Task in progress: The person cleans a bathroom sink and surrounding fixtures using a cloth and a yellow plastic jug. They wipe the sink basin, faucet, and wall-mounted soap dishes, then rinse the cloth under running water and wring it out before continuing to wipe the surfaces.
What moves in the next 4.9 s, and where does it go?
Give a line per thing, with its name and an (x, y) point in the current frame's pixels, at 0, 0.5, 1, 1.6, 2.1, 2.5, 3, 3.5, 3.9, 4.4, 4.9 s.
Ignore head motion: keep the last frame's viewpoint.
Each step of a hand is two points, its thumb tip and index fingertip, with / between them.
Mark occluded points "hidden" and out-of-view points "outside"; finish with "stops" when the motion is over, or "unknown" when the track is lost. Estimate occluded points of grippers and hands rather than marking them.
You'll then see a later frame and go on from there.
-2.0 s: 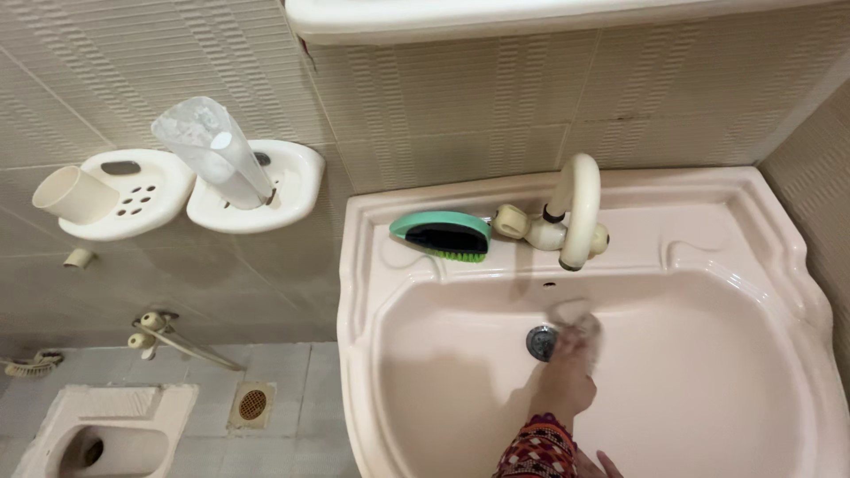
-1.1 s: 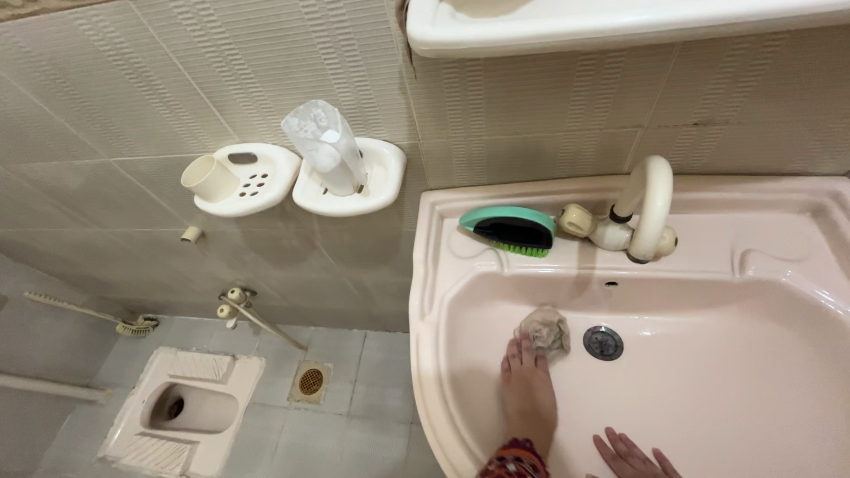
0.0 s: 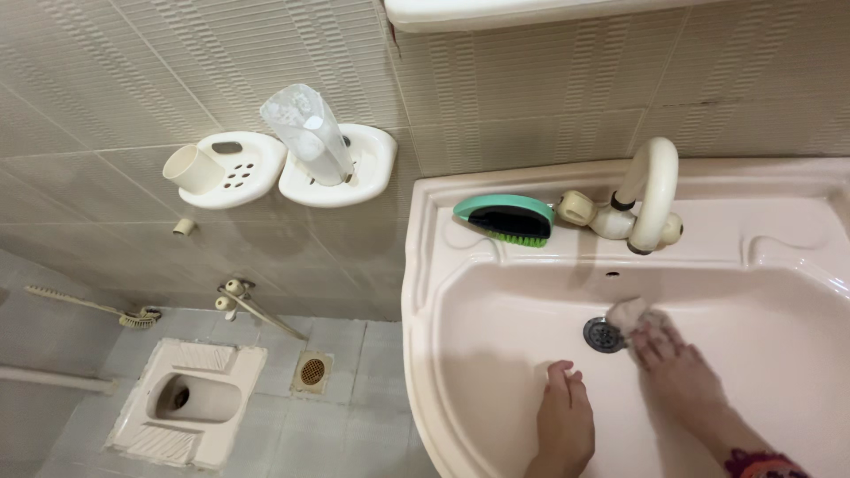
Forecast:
beige cleaning cloth: (635, 320) (727, 318) (622, 381) (647, 373) (572, 345) (515, 319) (513, 312) (509, 317) (571, 317) (539, 313) (447, 335)
left hand: (572, 377)/(570, 366) (586, 405)/(577, 390) (578, 395)/(571, 384) (554, 421)/(545, 401) (511, 420)/(504, 386) (480, 385)/(468, 343) (469, 393)/(468, 346) (489, 383)/(484, 352) (479, 386)/(478, 354) (468, 392)/(475, 352) (394, 332)/(390, 314)
right hand: (655, 375)/(639, 336) (736, 370)/(731, 330) (611, 434)/(598, 393) (650, 423)/(641, 402) (555, 385)/(556, 354) (497, 350)/(504, 322) (494, 348)/(503, 311) (516, 366)/(504, 330) (544, 346)/(549, 316) (521, 351)/(526, 320) (456, 403)/(449, 360)

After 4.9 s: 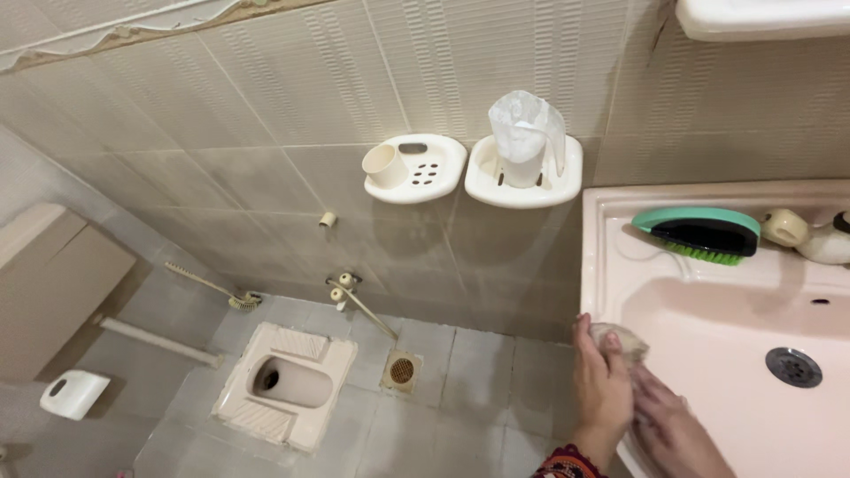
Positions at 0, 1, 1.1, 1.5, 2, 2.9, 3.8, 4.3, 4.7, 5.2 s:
beige cleaning cloth: (620, 345) (596, 313) (592, 329) (586, 293) (599, 201) (602, 184) (478, 143) (478, 141) (525, 146) (521, 167)
translucent white plastic jug: (522, 138) (522, 138) (522, 138) (522, 138) (522, 138) (512, 134) (405, 131) stops
left hand: (606, 334)/(583, 316) (589, 323)/(572, 323) (576, 321)/(572, 327) (512, 300)/(512, 303) (503, 272)/(485, 258) (538, 162)/(485, 135) (434, 153)/(381, 137) (436, 159)/(374, 139) (443, 187)/(405, 162) (501, 209)/(480, 182)
right hand: (633, 417)/(623, 371) (613, 368)/(600, 340) (612, 389)/(598, 359) (609, 305)/(592, 280) (621, 202)/(608, 179) (630, 188)/(615, 166) (500, 145)/(492, 126) (502, 147)/(496, 127) (548, 153)/(545, 135) (531, 197)/(526, 169)

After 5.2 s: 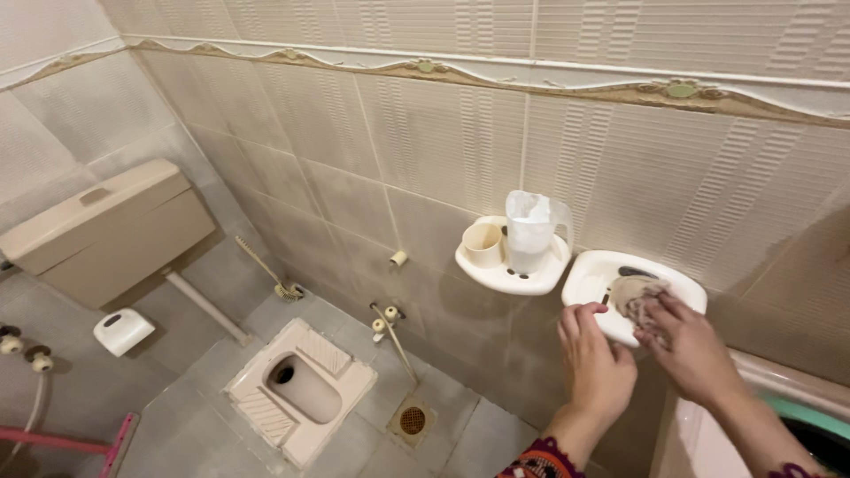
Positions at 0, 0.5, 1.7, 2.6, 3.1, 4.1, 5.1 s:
beige cleaning cloth: (637, 297) (632, 306) (670, 347) (638, 294) (642, 342) (664, 361) (656, 355)
left hand: (616, 347)/(601, 310) (616, 351)/(601, 315) (598, 365)/(586, 330) (580, 352)/(571, 314) (594, 364)/(585, 328) (598, 367)/(591, 330) (577, 373)/(570, 335)
right hand: (641, 333)/(643, 301) (609, 329)/(588, 294) (690, 381)/(650, 355) (590, 300)/(577, 278) (650, 379)/(618, 355) (693, 357)/(672, 347) (677, 392)/(650, 366)

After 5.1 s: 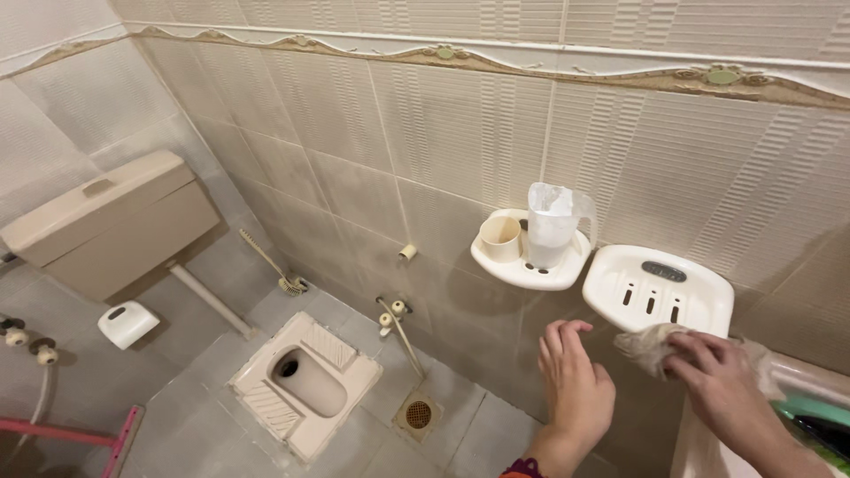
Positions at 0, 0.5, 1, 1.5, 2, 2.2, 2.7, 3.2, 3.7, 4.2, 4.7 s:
beige cleaning cloth: (671, 351) (765, 411) outside outside outside outside outside outside outside outside outside
left hand: (592, 369)/(585, 330) (609, 400)/(606, 355) outside/(775, 476) outside outside outside outside outside outside outside outside
right hand: (692, 389)/(664, 362) (790, 433)/(789, 403) outside outside outside outside outside outside outside outside outside

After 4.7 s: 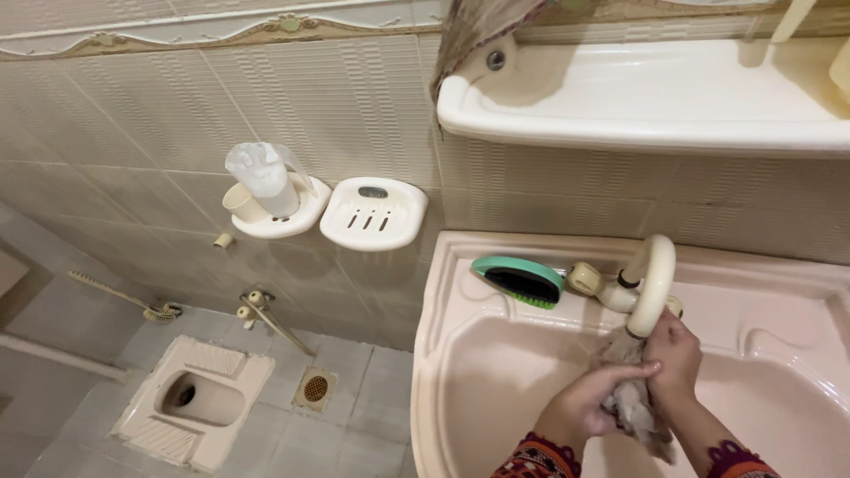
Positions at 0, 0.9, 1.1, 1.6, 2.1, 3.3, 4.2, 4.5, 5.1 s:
beige cleaning cloth: (634, 388) (633, 386) (625, 358) (569, 350) (582, 373) (580, 380) (577, 370) (587, 391) (567, 381)
left hand: (650, 360)/(654, 362) (655, 347)/(622, 322) (641, 341)/(609, 319) (583, 353)/(584, 339) (587, 367)/(595, 345) (580, 357)/(581, 356) (565, 352)/(576, 349) (589, 369)/(603, 354) (562, 377)/(569, 367)
right hand: (660, 316)/(647, 331) (644, 357)/(633, 351) (648, 347)/(619, 348) (604, 336)/(587, 336) (602, 334)/(587, 339) (601, 338)/(595, 343) (604, 338)/(590, 348) (605, 343)/(589, 357) (667, 309)/(670, 298)

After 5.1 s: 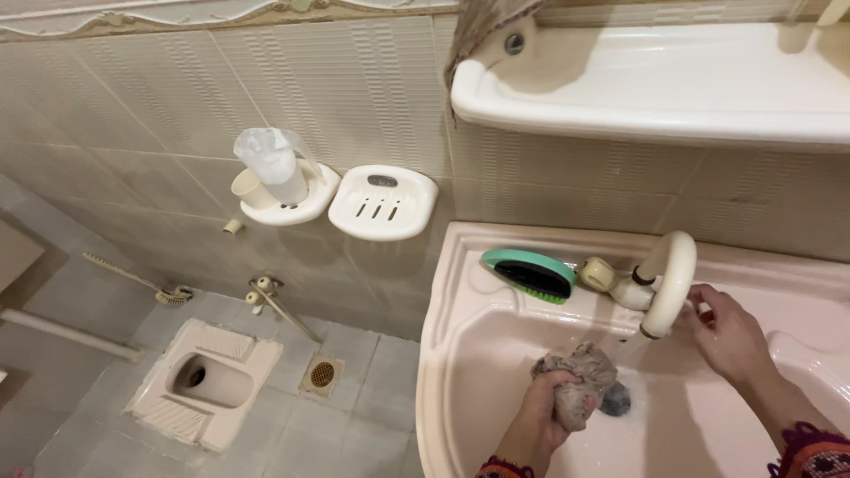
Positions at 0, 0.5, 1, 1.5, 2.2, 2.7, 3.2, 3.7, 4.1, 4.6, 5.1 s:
beige cleaning cloth: (578, 381) (575, 380) (565, 375) (574, 369) (586, 391) (601, 406) (600, 380) (587, 367) (590, 349) (569, 341) (484, 286)
left hand: (573, 377)/(581, 367) (565, 361)/(575, 355) (570, 380)/(573, 361) (566, 361)/(592, 364) (573, 421)/(567, 401) (573, 401)/(585, 367) (609, 396)/(598, 401) (571, 379)/(566, 369) (566, 352)/(567, 344) (542, 347)/(539, 312) (470, 282)/(449, 261)
right hand: (687, 311)/(691, 299) (684, 306)/(701, 298) (664, 316)/(682, 297) (649, 352)/(678, 325) (583, 410)/(586, 394) (599, 405)/(603, 400) (600, 407)/(594, 350) (583, 389)/(598, 380) (588, 380)/(605, 381) (569, 367)/(579, 324) (500, 309)/(503, 276)

